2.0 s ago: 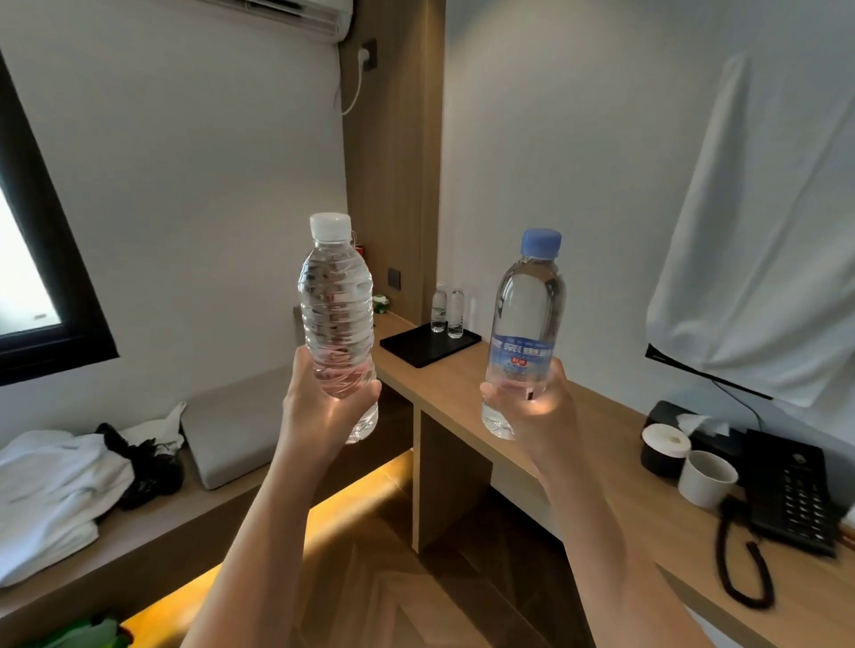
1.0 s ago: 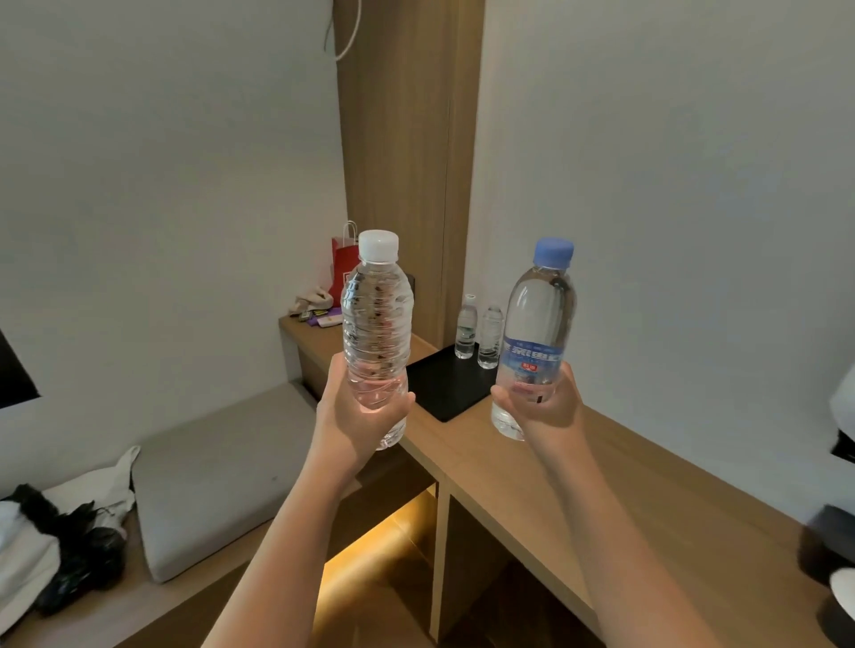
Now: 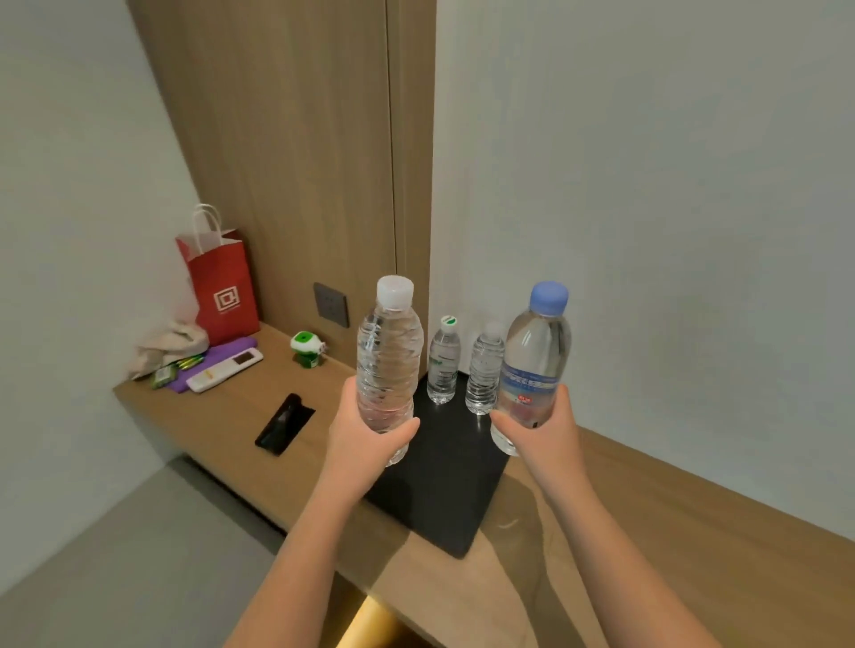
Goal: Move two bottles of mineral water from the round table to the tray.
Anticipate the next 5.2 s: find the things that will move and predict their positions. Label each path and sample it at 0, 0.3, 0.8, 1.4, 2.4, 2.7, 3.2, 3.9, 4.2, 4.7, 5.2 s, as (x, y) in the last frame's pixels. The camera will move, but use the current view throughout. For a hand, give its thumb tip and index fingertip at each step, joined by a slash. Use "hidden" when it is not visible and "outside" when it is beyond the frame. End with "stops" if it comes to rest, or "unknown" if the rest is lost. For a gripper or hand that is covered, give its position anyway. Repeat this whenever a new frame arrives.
ribbed clear water bottle with white cap: (389, 370) (401, 354) (419, 374) (421, 382) (421, 387) (421, 387) hidden hidden hidden hidden hidden
water bottle with blue cap and blue label: (532, 369) (495, 372) (486, 402) (483, 408) (478, 402) (478, 402) hidden hidden hidden hidden hidden
left hand: (419, 421)/(384, 373) (420, 404)/(403, 365) (429, 420)/(421, 393) (432, 423)/(422, 397) (447, 485)/(426, 439) (546, 626)/(520, 541) outside unknown
right hand: (491, 413)/(524, 383) (462, 404)/(489, 374) (457, 425)/(484, 405) (455, 428)/(482, 412) (511, 532)/(545, 491) outside/(668, 635) outside unknown

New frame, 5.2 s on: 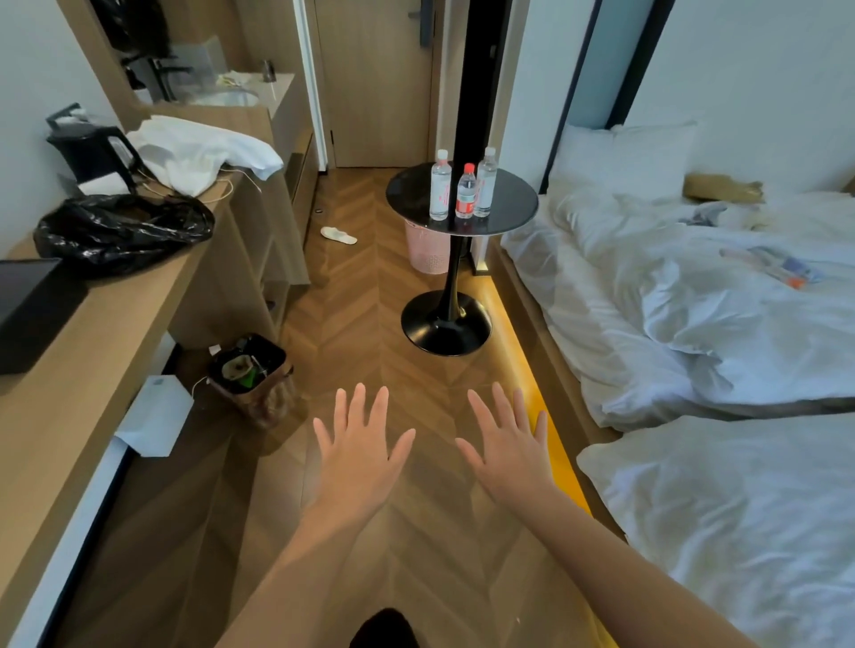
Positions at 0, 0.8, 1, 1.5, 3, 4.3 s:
white-capped bottle with white label and red characters: (440, 186) (440, 186) (440, 186) (440, 186) (440, 190) (435, 143)
white-capped bottle with white label and red characters: (485, 183) (485, 183) (485, 183) (485, 183) (487, 190) (496, 146)
left hand: (409, 421)/(381, 381) (422, 241)/(408, 222) (427, 230)/(413, 214) (457, 192)/(440, 182) (450, 199)/(436, 189) (453, 159)/(442, 154)
right hand: (456, 431)/(471, 386) (452, 249)/(468, 230) (461, 234)/(475, 217) (491, 193)/(499, 179) (475, 197)/(483, 195) (476, 163)/(486, 152)

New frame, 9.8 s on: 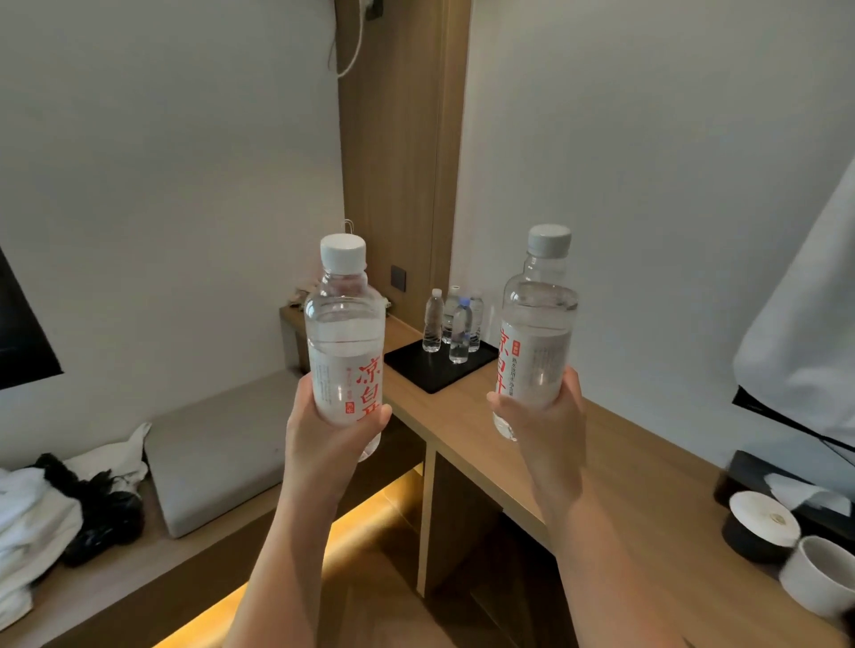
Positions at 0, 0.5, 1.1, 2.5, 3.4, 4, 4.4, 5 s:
white-capped bottle with white label and red characters: (346, 347) (378, 309) (404, 276) (425, 336) (432, 338) (431, 327) (431, 327) hidden
white-capped bottle with white label and red characters: (536, 333) (473, 290) (478, 266) (453, 338) (462, 339) (461, 338) (461, 338) hidden
left hand: (389, 409)/(344, 362) (404, 349)/(374, 316) (423, 304)/(402, 280) (428, 354)/(424, 347) (431, 356)/(426, 351) (419, 359)/(412, 333) (437, 383)/(440, 346) (499, 487)/(545, 437)
right hand: (488, 390)/(534, 353) (445, 329)/(478, 306) (454, 296)/(479, 280) (437, 361)/(455, 353) (447, 363)/(461, 357) (443, 369)/(472, 350) (446, 401)/(486, 379) (497, 532)/(561, 541)

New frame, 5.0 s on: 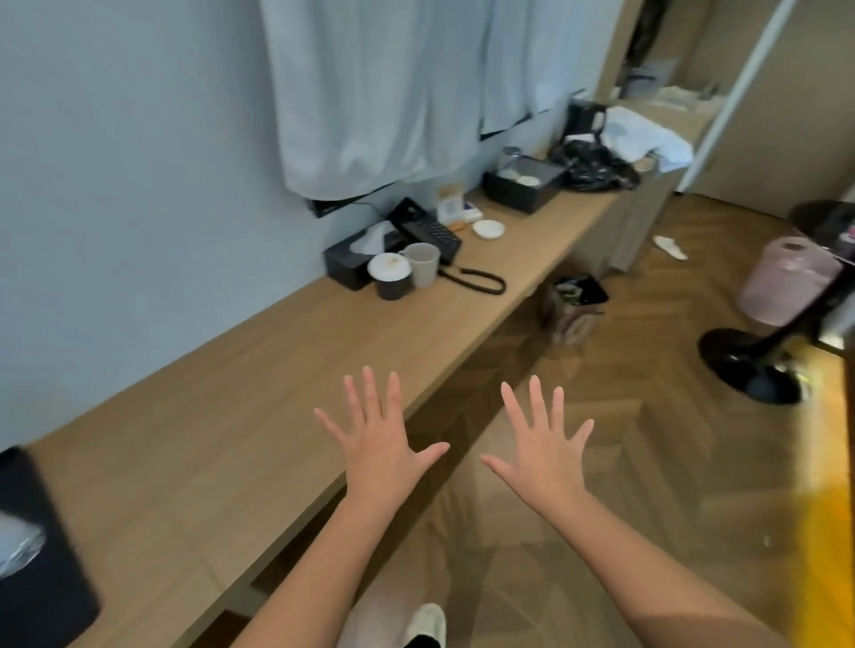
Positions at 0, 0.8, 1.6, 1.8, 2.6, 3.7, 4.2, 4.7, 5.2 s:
left hand: (451, 435)/(389, 367) (697, 371)/(679, 298) outside outside outside outside outside outside outside
right hand: (479, 451)/(507, 380) (747, 390)/(831, 366) outside outside outside outside outside outside outside

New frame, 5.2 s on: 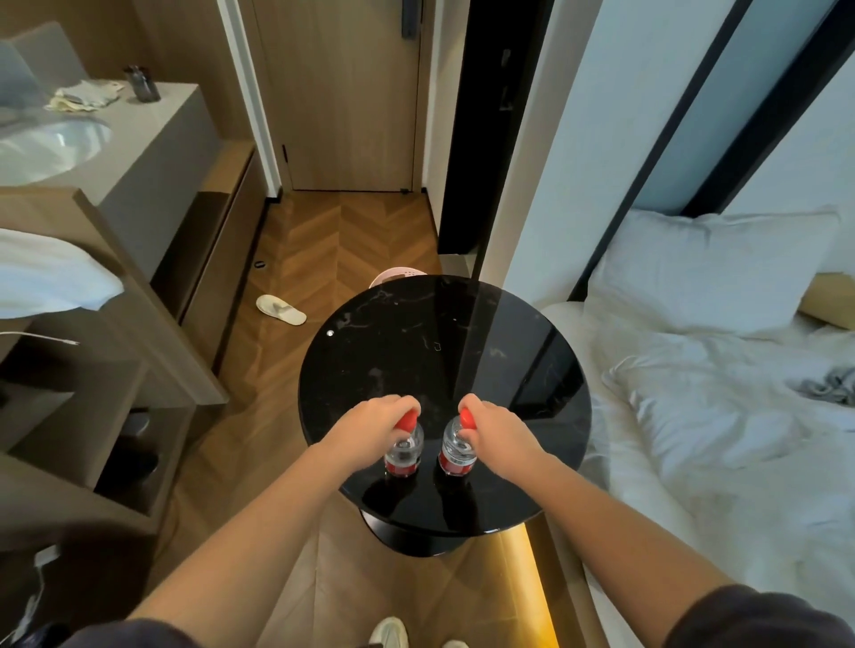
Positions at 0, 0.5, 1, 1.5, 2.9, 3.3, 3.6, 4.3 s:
small water bottle with red cap and red label: (403, 445) (404, 450) (404, 461) (378, 421) hidden hidden hidden hidden
small water bottle with red cap and red label: (458, 444) (462, 451) (463, 454) (464, 400) outside hidden hidden hidden
left hand: (408, 431)/(417, 412) (427, 468)/(413, 427) (424, 481)/(403, 448) (407, 453)/(384, 419) unknown
right hand: (461, 428)/(460, 412) (441, 462)/(453, 429) (442, 480)/(456, 448) (443, 434)/(454, 399) outside unknown

